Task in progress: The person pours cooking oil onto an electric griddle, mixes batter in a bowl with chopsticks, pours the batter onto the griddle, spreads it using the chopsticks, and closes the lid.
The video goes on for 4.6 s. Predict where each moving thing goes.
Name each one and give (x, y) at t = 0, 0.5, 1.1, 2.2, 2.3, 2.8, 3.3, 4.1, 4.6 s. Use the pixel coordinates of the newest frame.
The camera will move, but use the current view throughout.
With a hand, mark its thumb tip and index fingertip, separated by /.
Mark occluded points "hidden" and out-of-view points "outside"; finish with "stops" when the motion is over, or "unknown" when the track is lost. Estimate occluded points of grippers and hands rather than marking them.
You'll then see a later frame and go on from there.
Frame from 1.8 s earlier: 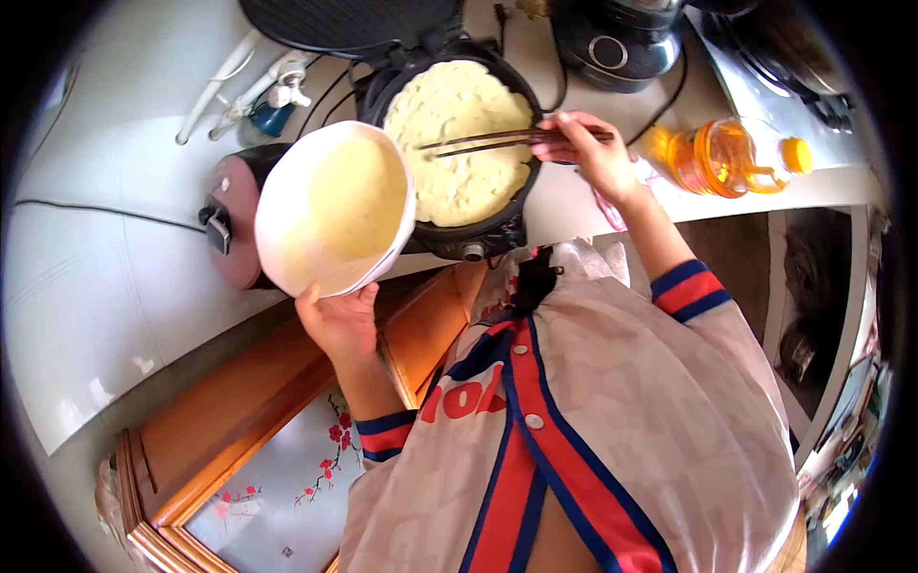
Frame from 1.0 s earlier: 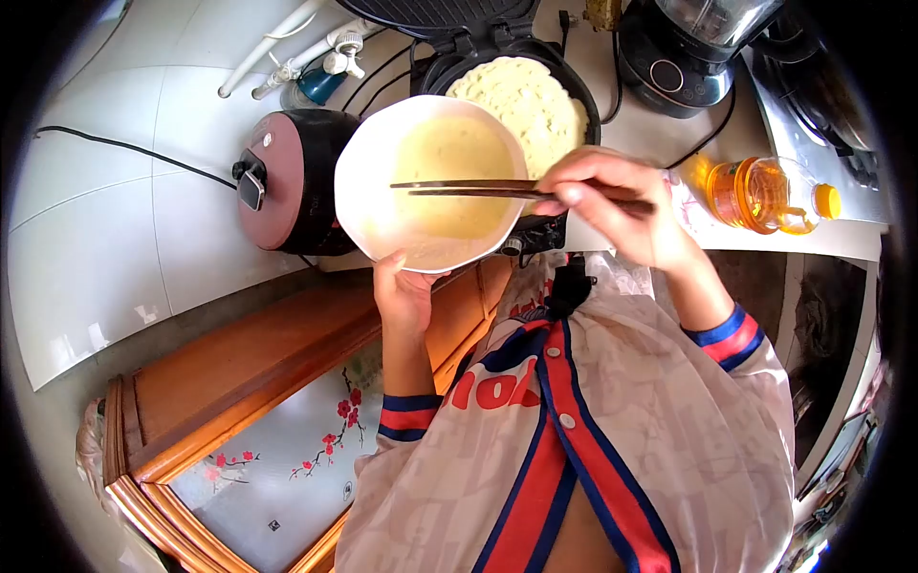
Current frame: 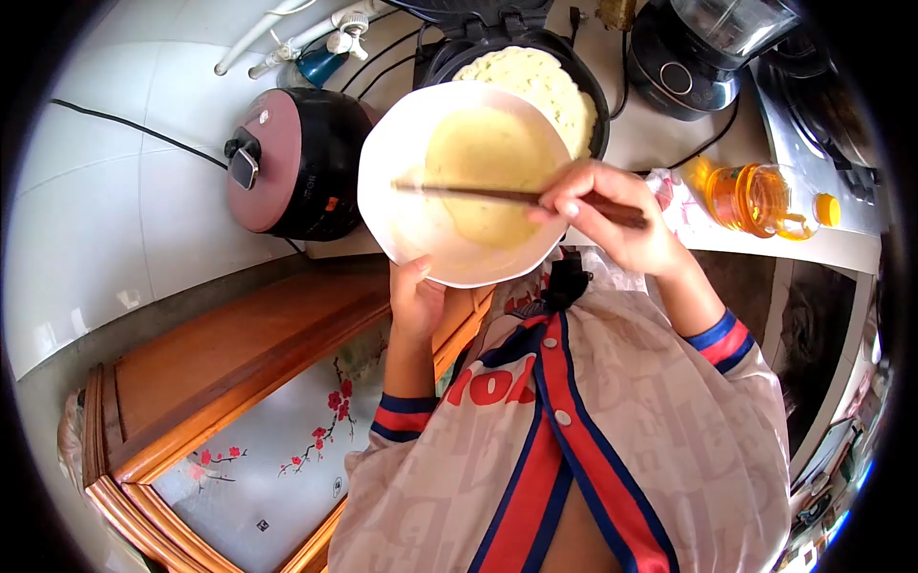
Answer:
pale pink batter bowl: (465, 185) (474, 187) (466, 181) (430, 183) (428, 181) (392, 169) (385, 165) (394, 164) (397, 163)
pair of dark wooden chopsticks: (516, 199) (557, 211) (586, 224) (585, 162) (589, 150) (609, 141) (588, 125) (594, 157) (591, 142)
left hand: (419, 259)/(417, 212) (423, 268)/(431, 214) (419, 262)/(418, 210) (389, 240)/(402, 218) (390, 240)/(399, 218) (349, 245)/(363, 210) (340, 244)/(353, 205) (351, 238)/(365, 202) (355, 237)/(370, 203)
right hand: (568, 194)/(557, 197) (606, 195)/(593, 198) (638, 218)/(624, 217) (616, 184)/(600, 166) (629, 170)/(614, 156) (653, 146)/(633, 137) (626, 131)/(608, 126) (634, 165)/(617, 159) (629, 155)/(612, 146)

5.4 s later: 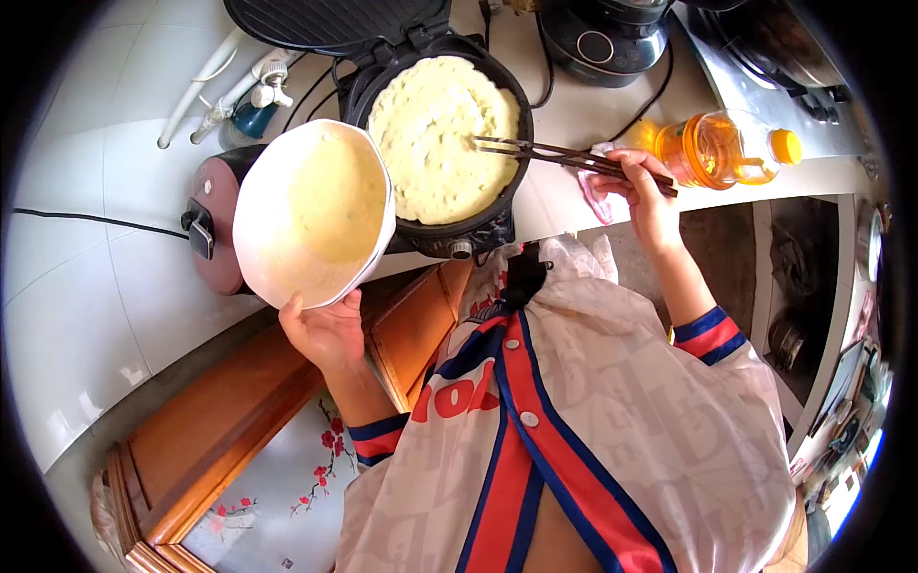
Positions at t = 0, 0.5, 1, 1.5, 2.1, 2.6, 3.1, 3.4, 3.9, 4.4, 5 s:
pale pink batter bowl: (314, 213) (308, 217) (309, 216) (307, 222) (307, 228) (326, 221) (349, 210) (333, 216) (310, 215) (338, 216) (336, 236)
pair of dark wooden chopsticks: (574, 159) (540, 182) (531, 113) (520, 161) (490, 100) (455, 176) (475, 135) (521, 143) (483, 184) (487, 169) (524, 143)
left hand: (290, 296)/(298, 257) (288, 298)/(297, 261) (286, 297)/(294, 259) (286, 301)/(296, 264) (289, 305)/(297, 268) (306, 299)/(315, 263) (318, 287)/(332, 249) (288, 301)/(307, 244) (275, 297)/(293, 234) (295, 294)/(307, 236) (298, 300)/(312, 246)
right hand: (631, 155)/(612, 153) (588, 180)/(569, 179) (587, 114)/(570, 111) (570, 137)/(553, 141) (541, 87)/(528, 86) (493, 195)/(479, 184) (532, 156)/(509, 148) (547, 160)/(534, 145) (503, 236)/(490, 209) (513, 223)/(504, 201) (544, 171)/(527, 153)

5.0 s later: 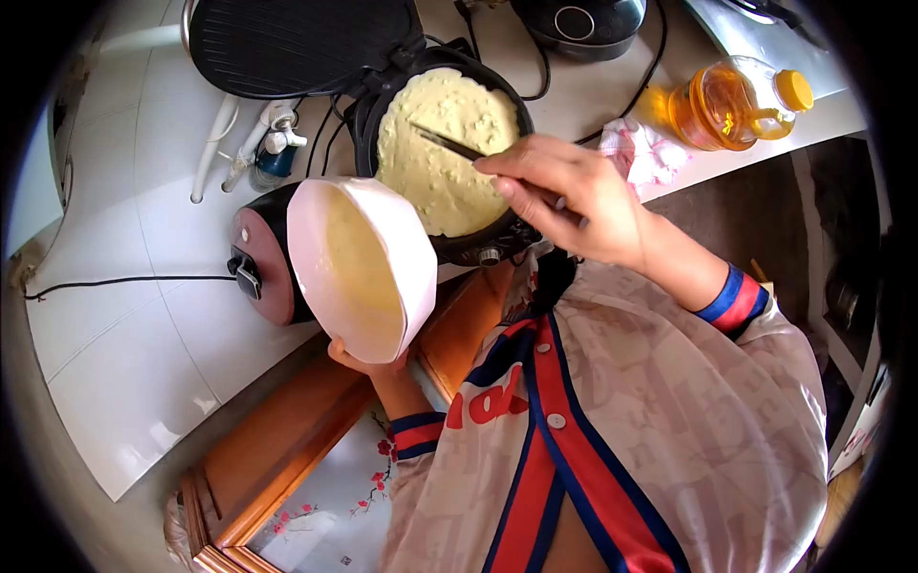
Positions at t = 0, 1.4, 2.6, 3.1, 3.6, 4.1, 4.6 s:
pale pink batter bowl: (361, 268) (361, 269) hidden (361, 300) (361, 295) (360, 287) (386, 270)
pair of dark wooden chopsticks: (491, 163) (448, 194) (436, 145) (437, 181) (477, 116) (524, 137) (556, 127)
left hand: (336, 331)/(342, 280) (344, 349)/(339, 298) unknown
right hand: (516, 187)/(496, 173) (500, 222)/(477, 212) (463, 126)/(456, 127) (462, 164)/(457, 166) (516, 104)/(508, 102) (573, 116)/(562, 121) (602, 100)/(587, 106)

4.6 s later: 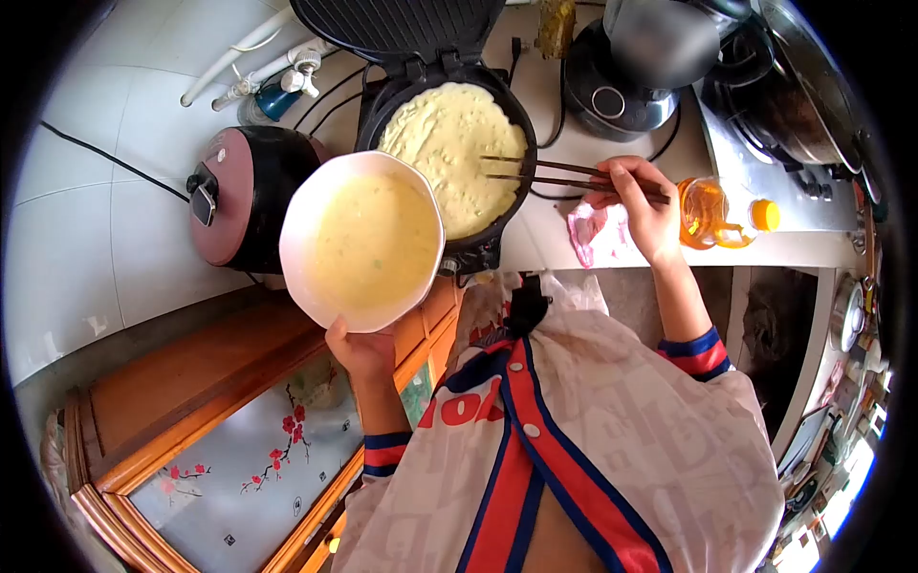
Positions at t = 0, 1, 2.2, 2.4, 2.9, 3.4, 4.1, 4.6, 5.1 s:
pale pink batter bowl: (361, 241) (383, 213) (699, 341) (772, 440) (817, 471) (842, 458) (842, 439) (829, 446) hidden
pair of dark wooden chopsticks: (574, 176) (435, 258) (669, 387) (745, 465) (802, 481) (830, 461) (834, 444) (818, 457) hidden
left hand: (332, 318)/(343, 278) (329, 290)/(357, 250) (660, 380)/(677, 340) (744, 422)/(751, 397) (805, 434)/(798, 434) (835, 407)/(830, 395) (840, 388)/(837, 377) (796, 395)/(792, 378) (646, 452)/(638, 432)
right hand: (621, 171)/(605, 171) (511, 330)/(473, 317) (698, 444)/(701, 413) (744, 478)/(745, 448) (786, 472)/(783, 463) (807, 460)/(807, 451) (812, 448)/(812, 439) (807, 399)/(799, 390) (763, 321)/(748, 258)

